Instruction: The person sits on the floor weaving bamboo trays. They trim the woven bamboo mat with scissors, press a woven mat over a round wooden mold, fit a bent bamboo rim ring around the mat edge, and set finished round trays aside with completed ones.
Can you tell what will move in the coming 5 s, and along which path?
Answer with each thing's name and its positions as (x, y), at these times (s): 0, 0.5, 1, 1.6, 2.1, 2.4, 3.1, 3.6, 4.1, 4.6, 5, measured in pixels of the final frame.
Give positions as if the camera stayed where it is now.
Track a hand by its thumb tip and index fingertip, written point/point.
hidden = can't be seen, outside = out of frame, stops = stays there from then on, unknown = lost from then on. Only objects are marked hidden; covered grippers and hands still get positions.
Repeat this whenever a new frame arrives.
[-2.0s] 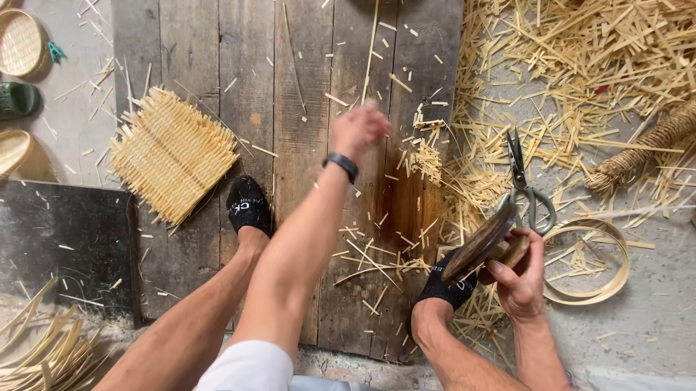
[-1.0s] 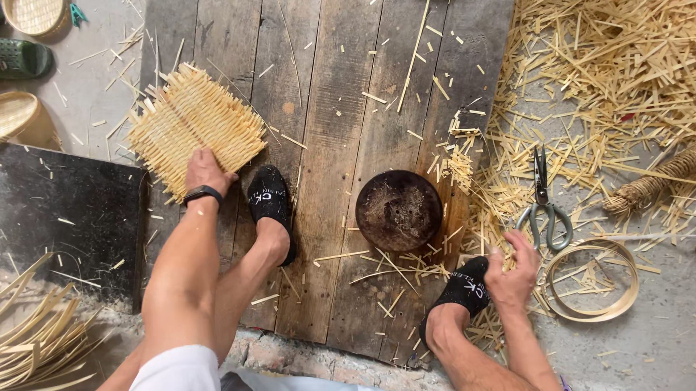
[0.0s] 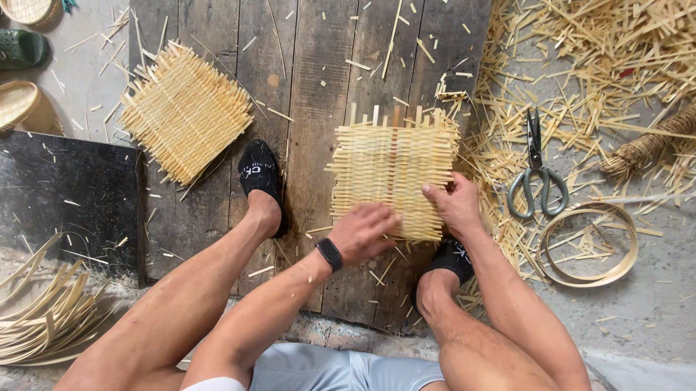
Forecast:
bamboo rim ring: (587, 244) (587, 244) (587, 244) (618, 239) (670, 259) outside outside hidden hidden outside outside
left hand: (392, 239)/(396, 215) (349, 175)/(340, 176) (348, 179)/(335, 170) (340, 165)/(307, 151) (325, 140)/(301, 124) (463, 199)/(463, 189) (506, 216)/(519, 204) (480, 226)/(497, 231) (393, 170)/(391, 226) (312, 158)/(333, 163) (363, 160)/(345, 179)
right hand: (423, 186)/(429, 176) (422, 186)/(431, 180) (420, 196)/(432, 187) (535, 254)/(541, 255) (619, 257)/(621, 249) (660, 235)/(661, 230) (588, 247)/(621, 225) (506, 286)/(515, 273) (399, 244)/(412, 221) (492, 172)/(461, 177) (447, 179)/(451, 217)

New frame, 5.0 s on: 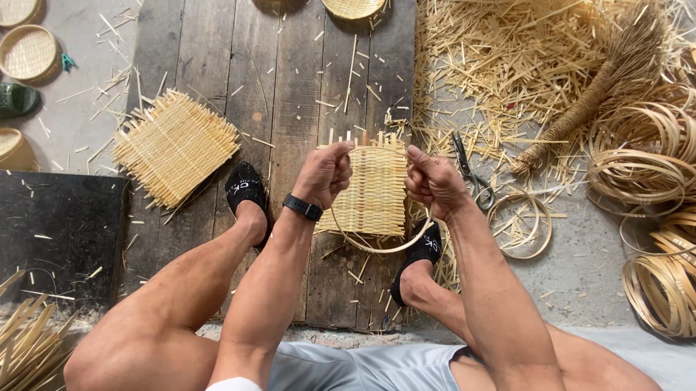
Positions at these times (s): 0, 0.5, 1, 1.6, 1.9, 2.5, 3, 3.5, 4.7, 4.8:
bamboo rim ring: (380, 199) (372, 184) (358, 187) (355, 185) (355, 183) (358, 183) (358, 176) (357, 173) (362, 183) (366, 175)
left hand: (351, 143)/(339, 157) (331, 142)/(331, 163) (323, 179)/(322, 177) (322, 183)/(319, 182) (325, 178)/(322, 176) (329, 179)/(325, 177) (362, 160)/(361, 151) (361, 157)/(361, 156) (356, 229)/(365, 209) (359, 213)/(358, 184)
right hand: (413, 148)/(419, 179) (421, 148)/(417, 173) (394, 184)/(399, 182) (392, 188)/(396, 186) (394, 185)/(398, 181) (398, 187)/(403, 184) (337, 225)/(341, 180) (358, 177)/(364, 157) (447, 199)/(452, 191) (450, 202)/(459, 198)

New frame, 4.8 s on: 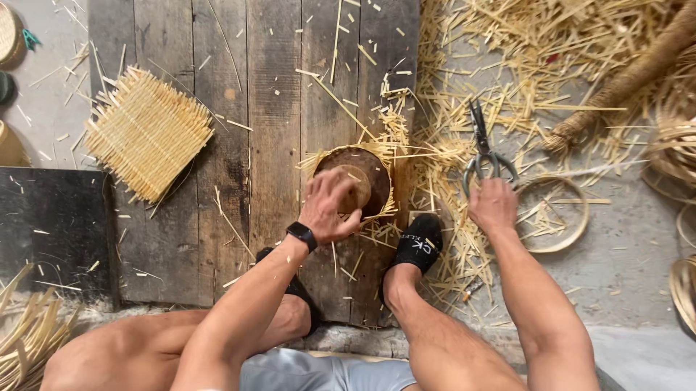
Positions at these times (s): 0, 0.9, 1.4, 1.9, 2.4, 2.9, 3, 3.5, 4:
round dark wooden mold: (352, 182) (357, 171) (379, 175) (377, 176) (372, 178) (369, 179) stops
woven bamboo mat with brown stripe: (355, 180) (360, 168) (381, 172) (379, 173) (375, 175) (371, 175) (374, 176) (371, 177) hidden
bamboo rim ring: (352, 182) (357, 173) (379, 177) (377, 176) (372, 178) (369, 179) stops
large metal scissors: (485, 152) (447, 220) (445, 188) (429, 166) (434, 176) (433, 175) (432, 175) (430, 171) (426, 171)
left hand: (354, 212)/(352, 180) (381, 189)/(344, 153) (396, 200)/(376, 155) (378, 205)/(386, 156) (374, 206)/(384, 159) (382, 206)/(371, 153) (389, 199)/(363, 152) (388, 205)/(365, 151) (373, 213)/(386, 160)
right hand: (469, 189)/(482, 183) (440, 231)/(461, 231) (445, 201)/(465, 200) (444, 182)/(459, 182) (449, 179)/(462, 181) (448, 175)/(459, 183) (441, 182)/(462, 183) (434, 182)/(457, 177) (445, 166)/(449, 174)

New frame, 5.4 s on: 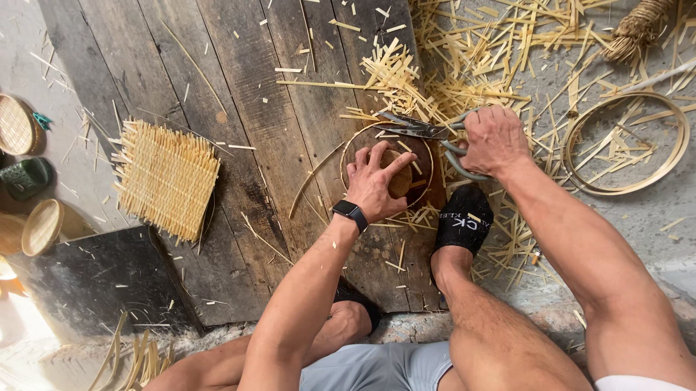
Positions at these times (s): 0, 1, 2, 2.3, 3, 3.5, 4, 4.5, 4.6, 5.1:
round dark wooden mold: (387, 167) (383, 169) (385, 161) (402, 172) (405, 166) (404, 152) (405, 147) (425, 138) (426, 137) (479, 146)
woven bamboo mat with brown stripe: hidden hidden hidden hidden hidden hidden (385, 125) (406, 116) (408, 114) (308, 71)
bamboo rim ring: (387, 167) (384, 168) (387, 159) (404, 170) (404, 166) (401, 151) (387, 128) (407, 115) (409, 113) (308, 71)
large metal scissors: (440, 133) (479, 149) (522, 88) (512, 80) stops
left hand: (398, 204)/(413, 158) (414, 189)/(389, 143) (365, 120)/(356, 113) (406, 121)/(399, 120) (367, 166)/(365, 164) (383, 181)/(384, 179) (372, 166)/(365, 142) (398, 135)/(391, 114) (402, 135)/(393, 112) (268, 98)/(284, 94)
right hand: (467, 141)/(481, 130) (462, 159)/(485, 161) (519, 120)/(542, 105) (442, 160)/(446, 153) (442, 164)/(444, 163) (435, 174)/(433, 171) (430, 158)/(442, 135) (410, 157)/(420, 139) (408, 154)/(417, 138) (502, 161)/(476, 154)

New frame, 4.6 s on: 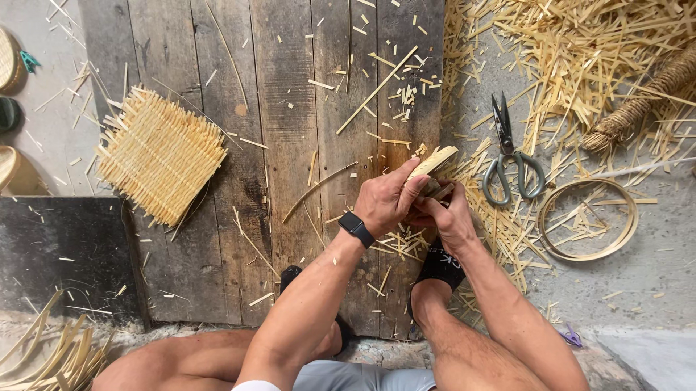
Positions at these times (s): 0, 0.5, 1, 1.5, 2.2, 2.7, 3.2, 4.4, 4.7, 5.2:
round dark wooden mold: (432, 185) (474, 202) (503, 237) (510, 253) (384, 173) (388, 170) hidden hidden hidden hidden
woven bamboo mat with brown stripe: (432, 164) (339, 99) outside outside outside stops
woven bamboo mat: (161, 155) (161, 155) (161, 155) (161, 155) (161, 155) (159, 143) (374, 167) (377, 179) stops
bamboo rim ring: (433, 164) (339, 99) outside outside outside stops
bamboo rim ring: (587, 219) (587, 219) (587, 219) (587, 219) (587, 219) (587, 219) (587, 219) (588, 226) (603, 223) (564, 314)
left hand: (423, 181)/(416, 158) (293, 113)/(307, 112) (318, 39)/(324, 41) outside (337, 164)/(333, 153) (198, 179)/(190, 171) (382, 218)/(393, 205) (300, 176)/(274, 162) (291, 170)/(262, 151) (536, 251)/(524, 217)
right hand: (420, 197)/(425, 184) (497, 221)/(475, 210) (531, 254)/(513, 231) (538, 266)/(529, 239) (421, 183)/(415, 183) (443, 212)/(435, 212) (445, 198)/(437, 179) (531, 245)/(542, 239) (570, 245)/(569, 237) (550, 271)/(560, 253)

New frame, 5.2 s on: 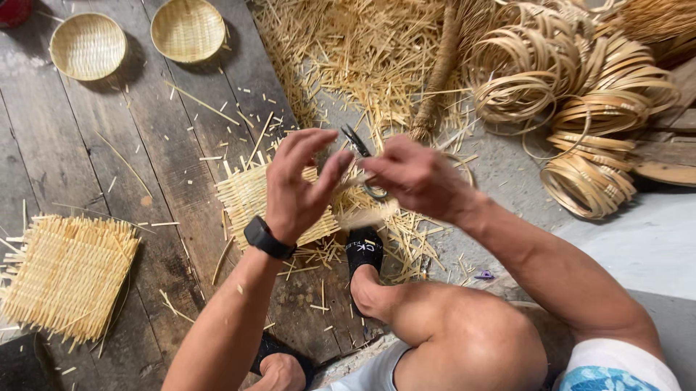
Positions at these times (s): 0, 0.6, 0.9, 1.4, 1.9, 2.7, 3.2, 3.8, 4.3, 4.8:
woven bamboo mat: (266, 203) (266, 203) (266, 203) (266, 203) (266, 203) (266, 203) (266, 203) (267, 191) (260, 188) (262, 180)
bamboo rim ring: (381, 195) (325, 274) (271, 214) (270, 211) (277, 222) (277, 198) (276, 202) (282, 199) stops
left hand: (338, 160)/(334, 152) (239, 185)/(259, 222) (186, 180)/(224, 182) (213, 177)/(213, 197) (241, 183)/(237, 198) (245, 211)/(241, 195) (245, 214)/(241, 211) (253, 211)/(248, 208) (268, 177)/(260, 167) (273, 171)/(274, 169)
right hand: (373, 182)/(371, 169) (272, 220)/(280, 218) (283, 153)/(282, 140) (297, 151)/(305, 176) (295, 167)/(309, 187) (313, 185)/(315, 180) (313, 182)/(314, 179) (318, 179)/(320, 176) (288, 250)/(258, 195) (274, 229)/(270, 202)

